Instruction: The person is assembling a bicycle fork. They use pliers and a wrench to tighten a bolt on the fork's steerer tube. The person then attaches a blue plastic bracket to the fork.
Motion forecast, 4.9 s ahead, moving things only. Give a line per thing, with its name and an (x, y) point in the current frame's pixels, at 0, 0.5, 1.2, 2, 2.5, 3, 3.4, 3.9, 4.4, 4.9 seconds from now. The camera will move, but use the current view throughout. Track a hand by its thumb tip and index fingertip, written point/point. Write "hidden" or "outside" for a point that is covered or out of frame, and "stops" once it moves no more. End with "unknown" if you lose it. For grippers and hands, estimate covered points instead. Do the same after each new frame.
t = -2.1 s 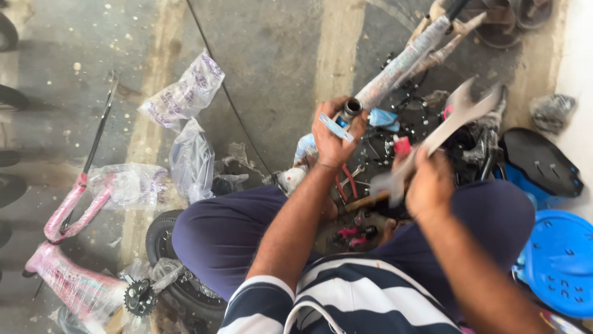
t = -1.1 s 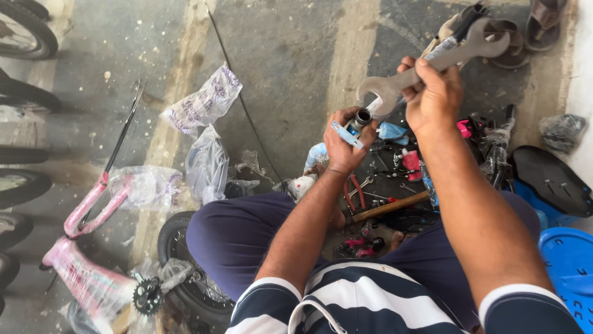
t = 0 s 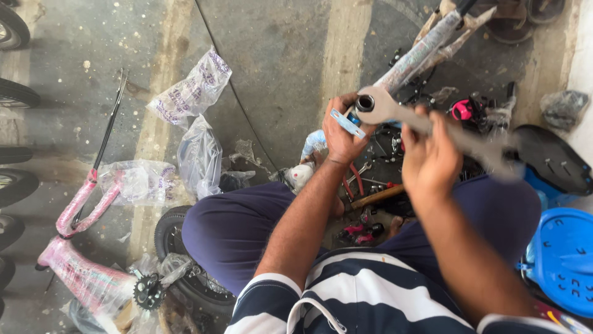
large double open-ended steel wrench: (435, 128) (292, 83) (344, 52) (322, 72) (453, 82) (443, 102) (418, 65) (288, 118) (436, 89) (387, 172)
plastic-wrapped blue bicycle frame with fork: (408, 65) (404, 67) (422, 57) (413, 64) (414, 64) (411, 67) (396, 71) (396, 64) (407, 60) (404, 70)
left hand: (375, 117)/(358, 98) (367, 127)/(355, 107) (377, 122)/(355, 112) (374, 122)/(358, 101) (375, 117)/(362, 101) (374, 118)/(360, 99) (372, 118)/(356, 105) (361, 107)/(352, 97) (373, 115)/(359, 96) (375, 111)/(359, 97)
right hand: (440, 122)/(437, 113) (291, 90)/(290, 72) (303, 22)/(318, 30) (297, 58)/(301, 49) (469, 66)/(478, 62) (452, 92)/(470, 90) (420, 47)/(424, 42) (283, 134)/(292, 120) (473, 85)/(467, 79) (388, 153)/(389, 144)

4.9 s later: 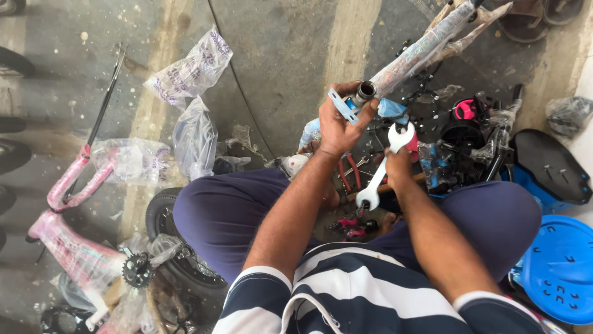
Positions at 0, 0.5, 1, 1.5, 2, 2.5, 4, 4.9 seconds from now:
large double open-ended steel wrench: (385, 167) (367, 174) stops
plastic-wrapped blue bicycle frame with fork: (408, 61) (417, 51) (427, 42) (428, 42) (426, 43) (424, 46) (426, 46) (429, 41)
right hand: (386, 147)/(389, 139) (367, 94)/(382, 79) (362, 96)/(371, 80) (360, 101)/(363, 81) (358, 97)/(382, 83) (364, 99)/(376, 84) (362, 106)/(355, 86) (361, 93)/(381, 73)

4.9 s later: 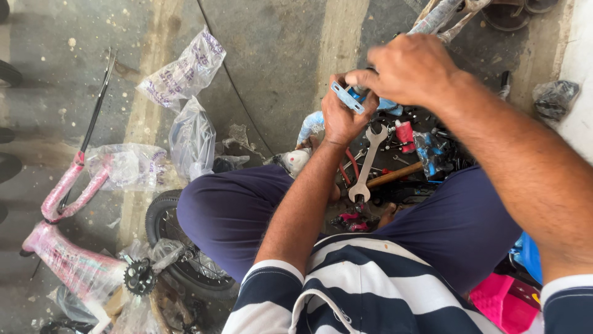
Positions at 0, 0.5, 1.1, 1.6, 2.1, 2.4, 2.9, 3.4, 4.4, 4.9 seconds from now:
plastic-wrapped blue bicycle frame with fork: (424, 29) (423, 31) (421, 33) (421, 32) (420, 36) (421, 35) (414, 42) (418, 42) (415, 45) (415, 50)
right hand: (360, 82)/(379, 63) (366, 91)/(367, 73) (364, 90)/(361, 71) (365, 93)/(357, 72) (367, 89)/(373, 81) (363, 91)/(372, 83) (358, 90)/(380, 72) (360, 96)/(364, 71) (353, 86)/(374, 74) (359, 88)/(379, 80)

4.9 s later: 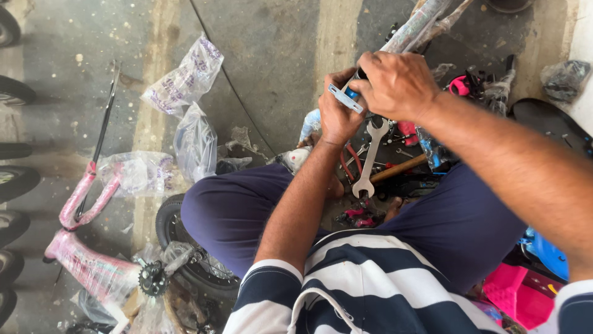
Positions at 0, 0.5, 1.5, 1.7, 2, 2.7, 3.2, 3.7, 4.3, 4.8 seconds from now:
large double open-ended steel wrench: (371, 158) (370, 156) (427, 8) (406, 13) (401, 22) (458, 65) (433, 104) (347, 128) (430, 36) (459, 113)
plastic-wrapped blue bicycle frame with fork: (404, 39) (398, 43) (397, 36) (395, 35) (397, 36) (406, 31) (401, 32) (417, 37) (400, 33) (409, 41)
steel headset locknut: (361, 74) (361, 75) (361, 75) (361, 75) (363, 74) (375, 77) (371, 71) (394, 77) (391, 85) (391, 85)
left hand: (365, 90)/(349, 70) (374, 87)/(358, 71) (374, 86)/(358, 70) (374, 87)/(356, 69) (373, 88)/(356, 70) (380, 96)/(364, 71) (384, 95)/(366, 68) (394, 104)/(382, 82) (395, 96)/(378, 75) (397, 106)/(382, 78)
right hand: (350, 82)/(369, 72) (366, 136)/(376, 135) outside (424, 4)/outside (420, 10)/(409, 5) (465, 71)/(473, 57) (456, 110)/(460, 103) (331, 143)/(323, 125) outside/(451, 7) (499, 127)/(496, 120)

